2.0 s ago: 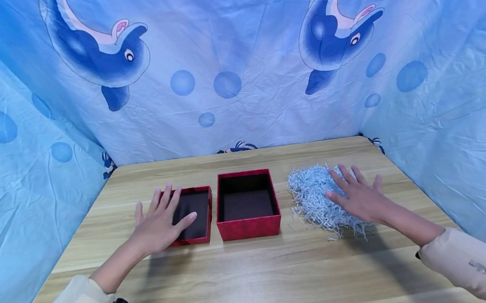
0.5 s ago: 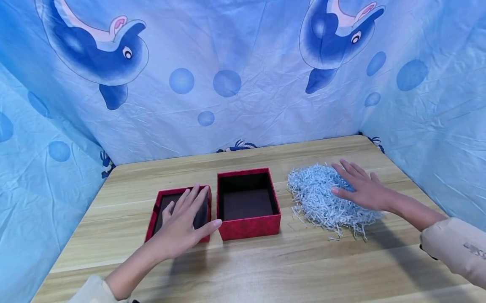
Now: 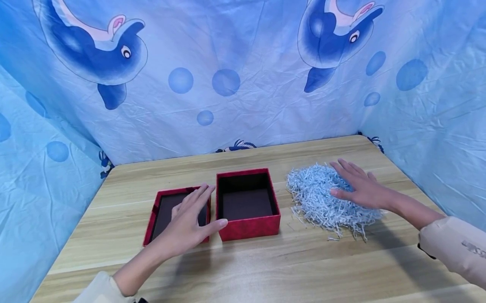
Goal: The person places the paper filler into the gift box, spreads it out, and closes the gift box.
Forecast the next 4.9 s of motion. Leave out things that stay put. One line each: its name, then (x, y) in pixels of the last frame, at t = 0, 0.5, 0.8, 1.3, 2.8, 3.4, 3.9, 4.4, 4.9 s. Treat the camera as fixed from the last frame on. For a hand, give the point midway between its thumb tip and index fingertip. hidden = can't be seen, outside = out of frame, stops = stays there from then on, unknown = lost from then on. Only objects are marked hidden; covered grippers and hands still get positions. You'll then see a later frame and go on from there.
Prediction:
light blue shredded paper filler: (327, 199) (327, 199) (327, 199) (327, 199) (323, 197) (323, 197) (325, 189) (324, 182) (324, 179)
right hand: (330, 176) (330, 177) (330, 180) (328, 184) (321, 193) (325, 190) (325, 180) (327, 175) (327, 173)

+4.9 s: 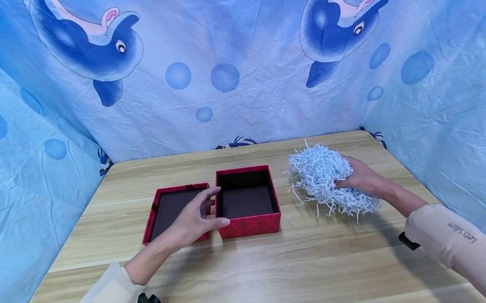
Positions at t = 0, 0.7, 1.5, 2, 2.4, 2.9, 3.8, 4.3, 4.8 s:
light blue shredded paper filler: (326, 179) (325, 177) (318, 172) (303, 171) (287, 169) (272, 170) (237, 186) (230, 191) (229, 191)
right hand: (329, 172) (329, 168) (322, 164) (306, 162) (291, 160) (275, 163) (236, 181) (227, 186) (226, 188)

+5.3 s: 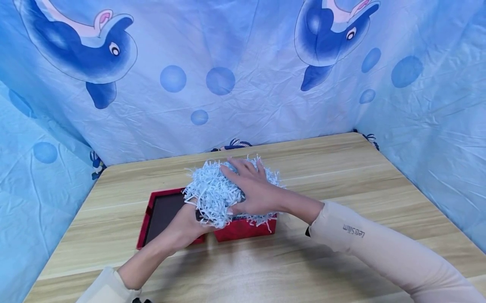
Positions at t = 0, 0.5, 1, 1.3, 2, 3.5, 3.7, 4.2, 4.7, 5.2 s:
light blue shredded paper filler: (226, 194) (229, 193) (229, 195) (230, 196) (235, 195) (232, 199) (232, 199) (234, 199) stops
right hand: (218, 188) (210, 187) (214, 193) (220, 201) (220, 207) (218, 201) (218, 203) (221, 207) (221, 210) (220, 201)

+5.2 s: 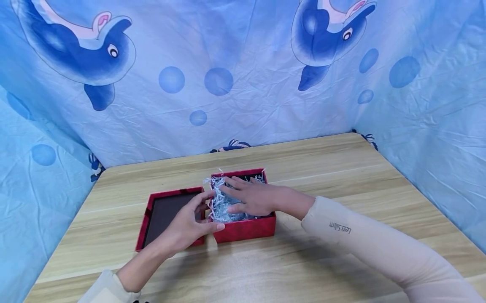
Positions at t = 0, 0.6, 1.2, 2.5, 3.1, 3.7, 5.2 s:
right hand: (218, 201) (227, 185) (247, 169) (220, 203) (214, 187) (218, 203) (225, 208)

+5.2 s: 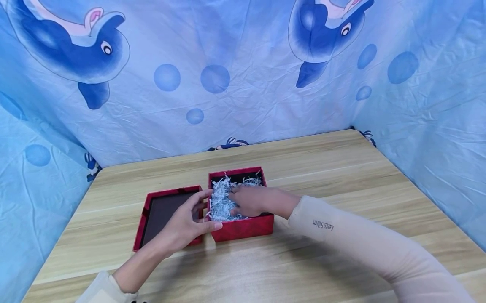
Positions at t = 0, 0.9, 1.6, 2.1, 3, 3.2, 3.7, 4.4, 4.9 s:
right hand: (223, 208) (222, 204) (226, 215) (227, 201) (214, 216) (210, 221) (217, 216) (227, 201) (230, 198)

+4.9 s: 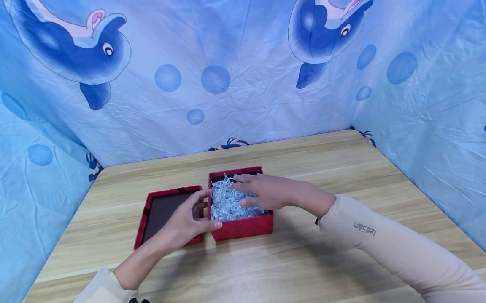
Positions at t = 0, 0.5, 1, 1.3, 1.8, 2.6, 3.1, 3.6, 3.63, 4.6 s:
red gift box lid: (169, 218) (169, 218) (169, 218) (169, 218) (169, 218) (169, 218) (167, 218) (167, 218) (167, 218) (158, 208)
left hand: (212, 207) (208, 204) (194, 198) (181, 193) (148, 191) (130, 205) (141, 213) (140, 214) (140, 214) (126, 204)
right hand: (230, 198) (225, 199) (211, 193) (198, 194) (168, 216) (160, 226) (177, 219) (181, 219) (181, 219) (174, 210)

